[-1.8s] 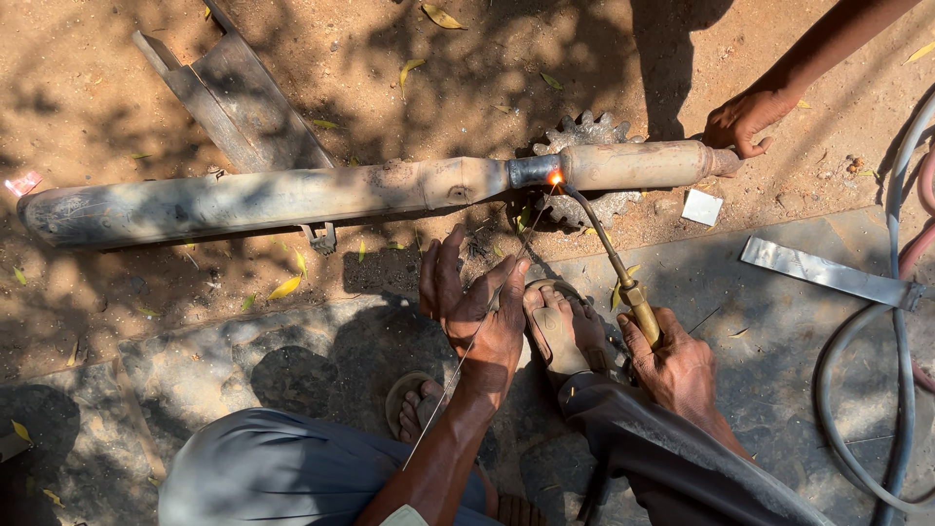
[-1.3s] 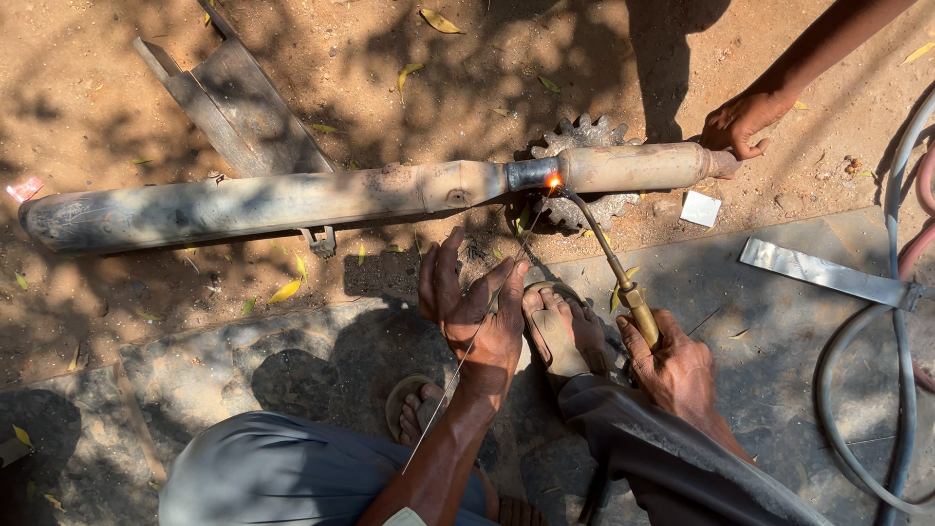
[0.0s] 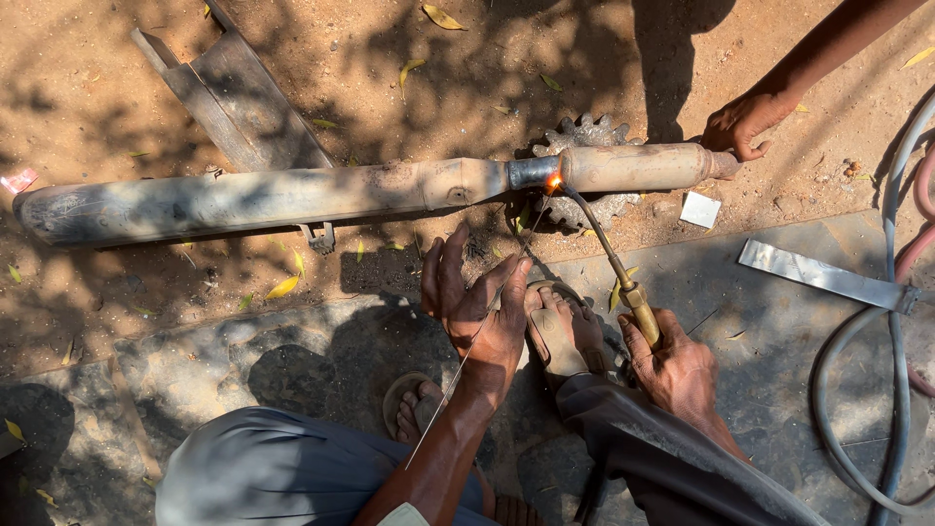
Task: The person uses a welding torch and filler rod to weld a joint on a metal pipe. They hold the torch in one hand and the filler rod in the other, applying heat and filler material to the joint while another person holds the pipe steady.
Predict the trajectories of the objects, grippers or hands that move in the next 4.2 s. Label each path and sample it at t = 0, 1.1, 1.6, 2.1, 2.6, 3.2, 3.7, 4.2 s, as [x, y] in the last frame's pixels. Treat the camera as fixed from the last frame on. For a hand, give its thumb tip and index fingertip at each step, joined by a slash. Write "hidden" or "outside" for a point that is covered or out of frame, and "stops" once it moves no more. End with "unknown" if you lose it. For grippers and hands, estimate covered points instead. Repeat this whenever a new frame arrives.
thin filler rod: [478, 332] [479, 328] [456, 311] stops
left hand: [529, 270]/[519, 263] [531, 269]/[521, 262] [509, 260]/[503, 250] stops

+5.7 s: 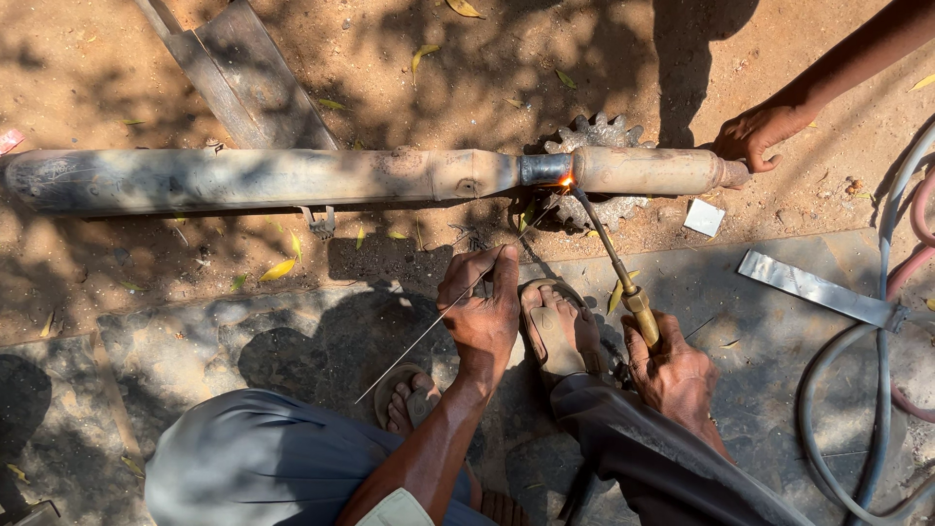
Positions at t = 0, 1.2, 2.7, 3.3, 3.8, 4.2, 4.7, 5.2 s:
brass welding torch: [636, 301] [700, 316] [645, 281] [722, 308] [359, 394] [432, 365] [717, 241] [700, 224]
thin filler rod: [459, 298] [453, 317] [394, 263] [349, 288] [387, 370] [428, 459] [129, 299] [342, 155]
left hand: [511, 257]/[508, 256] [560, 287]/[562, 282] [461, 230]/[445, 217] [421, 241]/[407, 233] [222, 422]/[212, 411] [163, 440]/[148, 423] [111, 399]/[87, 378] [386, 150]/[390, 138]
right hand: [631, 332]/[649, 318] [676, 343]/[687, 333] [637, 315]/[649, 316] [701, 342]/[708, 348] [375, 421]/[391, 415] [434, 387]/[453, 390] [703, 277]/[729, 268] [714, 281]/[719, 265]

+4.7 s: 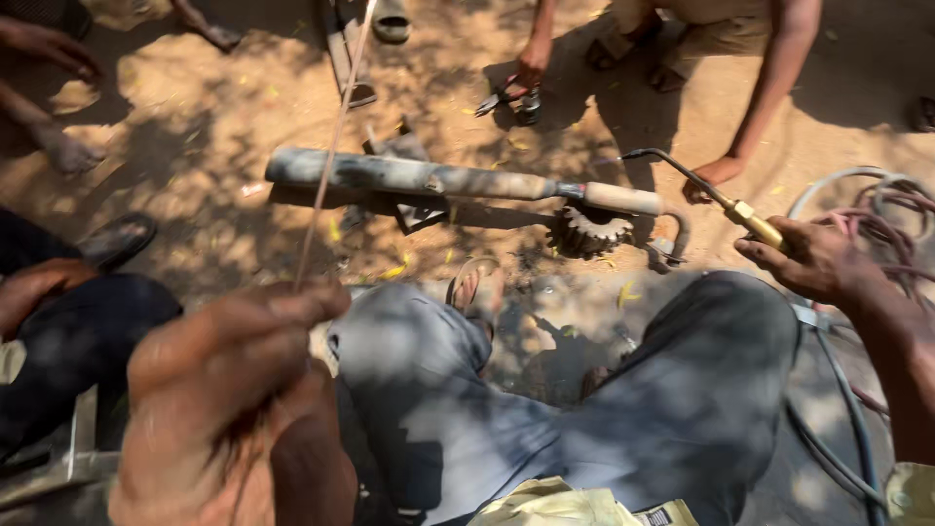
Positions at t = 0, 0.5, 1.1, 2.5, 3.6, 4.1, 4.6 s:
brass welding torch: [741, 213] [716, 205] [782, 156] [809, 149] [582, 213] [595, 211] [596, 206]
thin filler rod: [318, 205] [405, 141] [360, 203] hidden [311, 262] [354, 274] [358, 278]
long metal exhaust pipe: [470, 181] [470, 181] [427, 145] [435, 246] [364, 233] stops
left hand: [297, 305]/[278, 282] [448, 135]/[450, 124] [370, 197]/[360, 160] [411, 276]/[413, 263] [336, 256]/[328, 248] [383, 261]/[378, 257] [385, 265]/[382, 261]
right hand: [734, 245]/[752, 238] [737, 255]/[738, 241] [767, 206]/[785, 211] [788, 195]/[796, 196] [646, 231]/[597, 234] [638, 229]/[603, 231] [637, 229]/[613, 228]

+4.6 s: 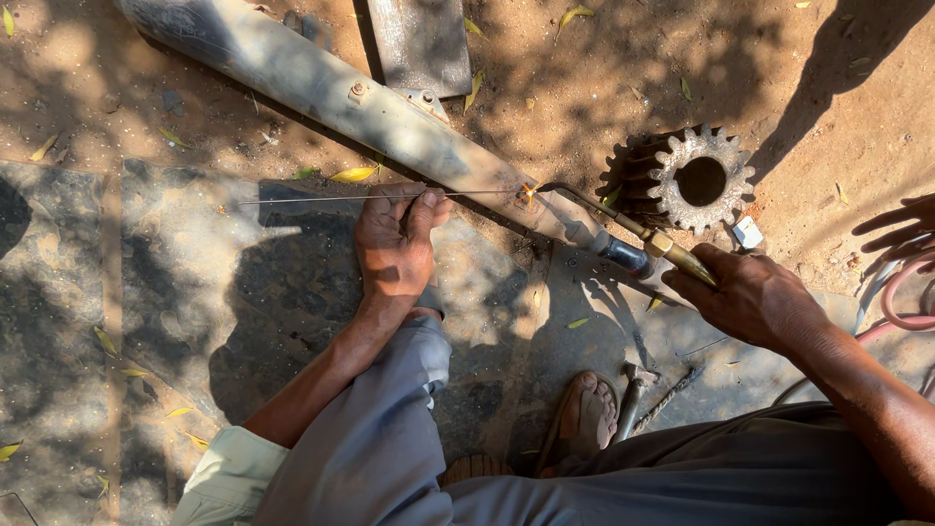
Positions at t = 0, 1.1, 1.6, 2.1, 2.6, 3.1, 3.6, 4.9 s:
right hand: [689, 288]/[665, 274] [668, 283]/[683, 272] [669, 284]/[684, 275] [670, 290]/[674, 276] [672, 284]/[684, 272] stops

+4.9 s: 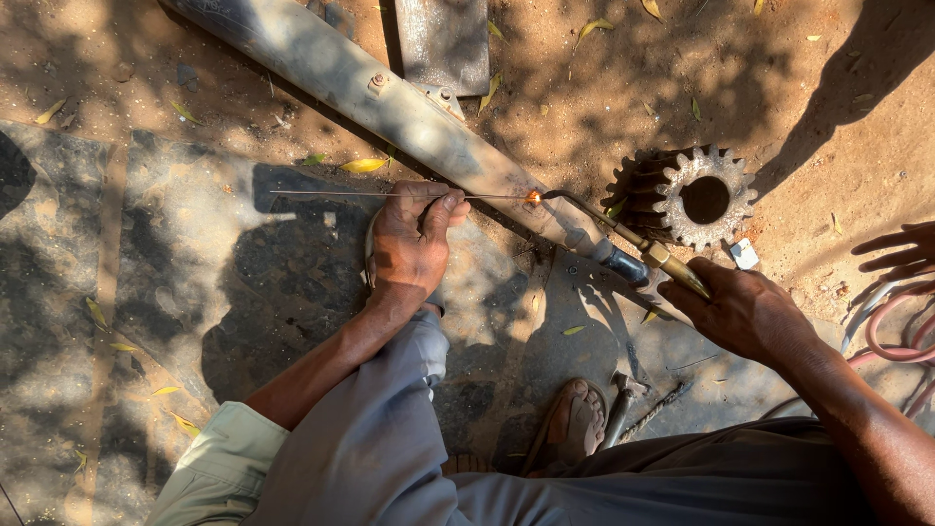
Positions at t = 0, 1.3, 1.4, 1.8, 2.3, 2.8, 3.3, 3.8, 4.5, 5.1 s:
left hand: [449, 199]/[444, 193] [456, 201]/[450, 191] [457, 202]/[450, 191] [458, 205]/[452, 194] [460, 203]/[455, 193] [461, 203]/[456, 194] stops

